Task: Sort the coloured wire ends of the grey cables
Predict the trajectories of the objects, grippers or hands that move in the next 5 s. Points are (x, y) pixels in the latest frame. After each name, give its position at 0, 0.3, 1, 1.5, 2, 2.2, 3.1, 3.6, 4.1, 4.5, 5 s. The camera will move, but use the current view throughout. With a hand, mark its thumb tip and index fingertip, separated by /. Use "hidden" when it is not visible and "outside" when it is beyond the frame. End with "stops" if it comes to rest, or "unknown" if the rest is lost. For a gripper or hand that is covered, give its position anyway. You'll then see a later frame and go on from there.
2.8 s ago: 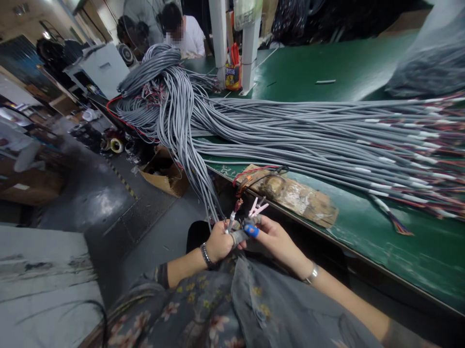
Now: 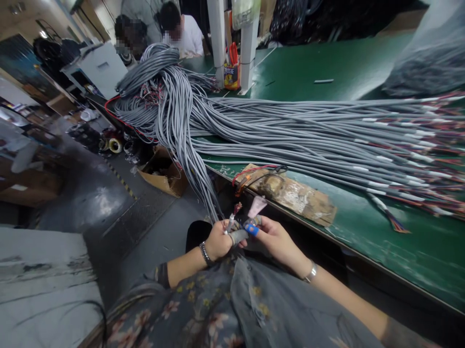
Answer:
bunch of grey cables with coloured wire ends: (230, 223) (224, 218) (224, 207) (224, 204) (228, 207) (227, 208) (226, 212) (229, 224) (224, 217) (228, 219) (218, 215)
left hand: (255, 232)/(245, 240) (246, 225)/(242, 235) (247, 222)/(243, 228) (247, 221)/(241, 225) (248, 223)/(243, 226) (247, 226)/(243, 230) (248, 221)/(243, 229) (253, 234)/(243, 239) (248, 228)/(242, 233) (254, 234)/(245, 240) (241, 221)/(238, 230)
right hand: (245, 227)/(248, 230) (245, 225)/(249, 229) (265, 199)/(253, 212) (267, 201)/(246, 213) (266, 198)/(248, 204) (270, 196)/(249, 208) (266, 195)/(246, 207) (249, 223)/(246, 226) (250, 226)/(248, 226) (243, 225)/(247, 229) (241, 222)/(245, 226)

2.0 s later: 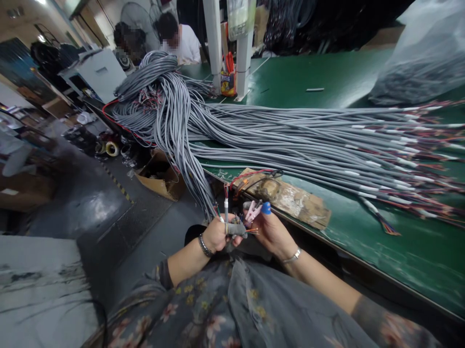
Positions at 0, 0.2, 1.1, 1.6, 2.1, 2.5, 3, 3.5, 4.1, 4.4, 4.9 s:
bunch of grey cables with coloured wire ends: (226, 211) (225, 213) (225, 216) (228, 228) (223, 222) (227, 224) (217, 219) (214, 218) (232, 228) (225, 223) (222, 214)
left hand: (246, 227)/(242, 231) (246, 230)/(241, 234) (247, 225)/(242, 233) (251, 238)/(241, 243) (247, 232)/(240, 238) (252, 238)/(243, 244) (239, 226)/(236, 234) (236, 226)/(232, 232) (256, 242)/(241, 246) (251, 234)/(241, 241) (246, 228)/(243, 235)
right hand: (263, 202)/(246, 208) (268, 201)/(247, 213) (264, 199)/(244, 211) (247, 227)/(245, 230) (248, 230)/(246, 231) (241, 229)/(245, 233) (240, 227)/(244, 230) (250, 225)/(252, 230) (246, 232)/(247, 233) (245, 228)/(246, 231) (263, 203)/(246, 213)

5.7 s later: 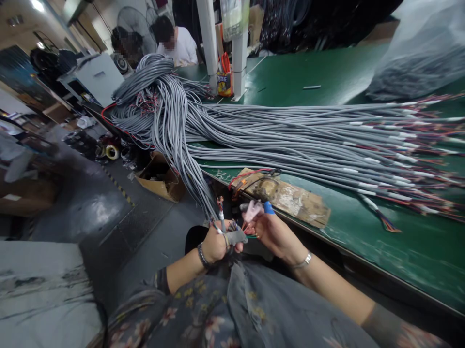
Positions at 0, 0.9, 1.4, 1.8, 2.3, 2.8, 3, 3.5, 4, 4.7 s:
left hand: (246, 232)/(243, 239) (247, 225)/(242, 232) (243, 226)/(239, 232) (246, 224)/(242, 232) (244, 226)/(242, 232) (244, 232)/(242, 239) (246, 233)/(241, 242) (244, 232)/(242, 243) (251, 241)/(246, 246) (243, 229)/(245, 245)
right hand: (262, 202)/(247, 214) (263, 201)/(247, 210) (259, 206)/(247, 212) (263, 203)/(245, 212) (262, 203)/(246, 208) (251, 230)/(245, 230) (244, 231)/(246, 232) stops

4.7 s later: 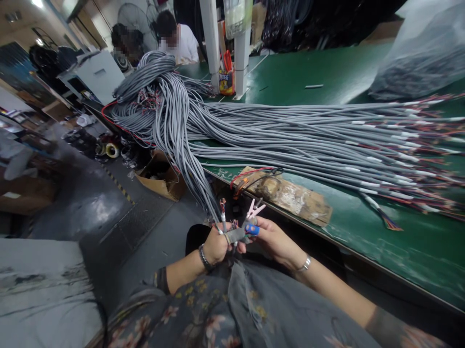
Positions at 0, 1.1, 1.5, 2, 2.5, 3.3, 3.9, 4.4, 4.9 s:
bunch of grey cables with coloured wire ends: (224, 220) (227, 215) (220, 217) (223, 210) (225, 213) (227, 224) (215, 217) (227, 225) (225, 223)
left hand: (245, 227)/(246, 243) (250, 221)/(246, 231) (246, 223)/(243, 234) (247, 219)/(246, 229) (249, 221)/(246, 232) (253, 233)/(248, 243) (237, 219)/(237, 229) (251, 231)/(248, 240) (248, 233)/(244, 243)
right hand: (246, 228)/(247, 232) (265, 199)/(249, 213) (261, 203)/(250, 213) (266, 202)/(250, 215) (267, 202)/(246, 212) (247, 228)/(249, 232) (249, 229)/(252, 233) (246, 226)/(245, 228) (249, 223)/(248, 226)

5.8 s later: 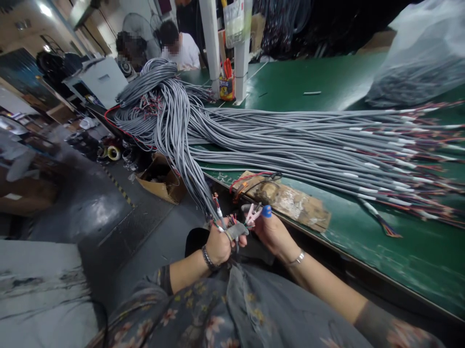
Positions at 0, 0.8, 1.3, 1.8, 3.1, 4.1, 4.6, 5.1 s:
bunch of grey cables with coloured wire ends: (220, 217) (223, 225) (218, 228) (217, 222) (228, 240) (199, 229) (209, 220) (218, 219)
left hand: (245, 223)/(243, 231) (244, 231)/(242, 242) (245, 243)/(245, 240) (248, 237)/(247, 231) (247, 243)/(251, 235) (213, 235)/(210, 213) (226, 225)/(237, 218) (243, 231)/(240, 240)
right hand: (265, 205)/(243, 216) (247, 232)/(250, 237) (250, 226)/(249, 233) (261, 204)/(248, 214) (250, 243)/(248, 242) (228, 244)/(225, 244) (230, 247)/(224, 250) (234, 250)/(240, 257)

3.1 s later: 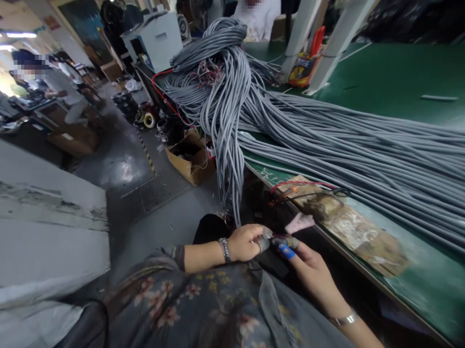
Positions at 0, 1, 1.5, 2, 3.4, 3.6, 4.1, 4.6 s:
bunch of grey cables with coloured wire ends: (251, 235) (226, 214) (240, 209) (249, 212) (248, 213) (256, 222) (259, 225) (249, 216)
left hand: (271, 246)/(277, 240) (245, 226)/(243, 203) (263, 221)/(274, 218) (280, 234)/(268, 240) (274, 233)/(259, 235) (282, 244)/(264, 240) (284, 250)/(265, 247) (273, 234)/(262, 239)
right hand: (278, 247)/(274, 245) (253, 239)/(248, 238) (254, 243)/(245, 242) (258, 248)/(261, 255) (288, 234)/(276, 238) (272, 236)/(270, 236) stops

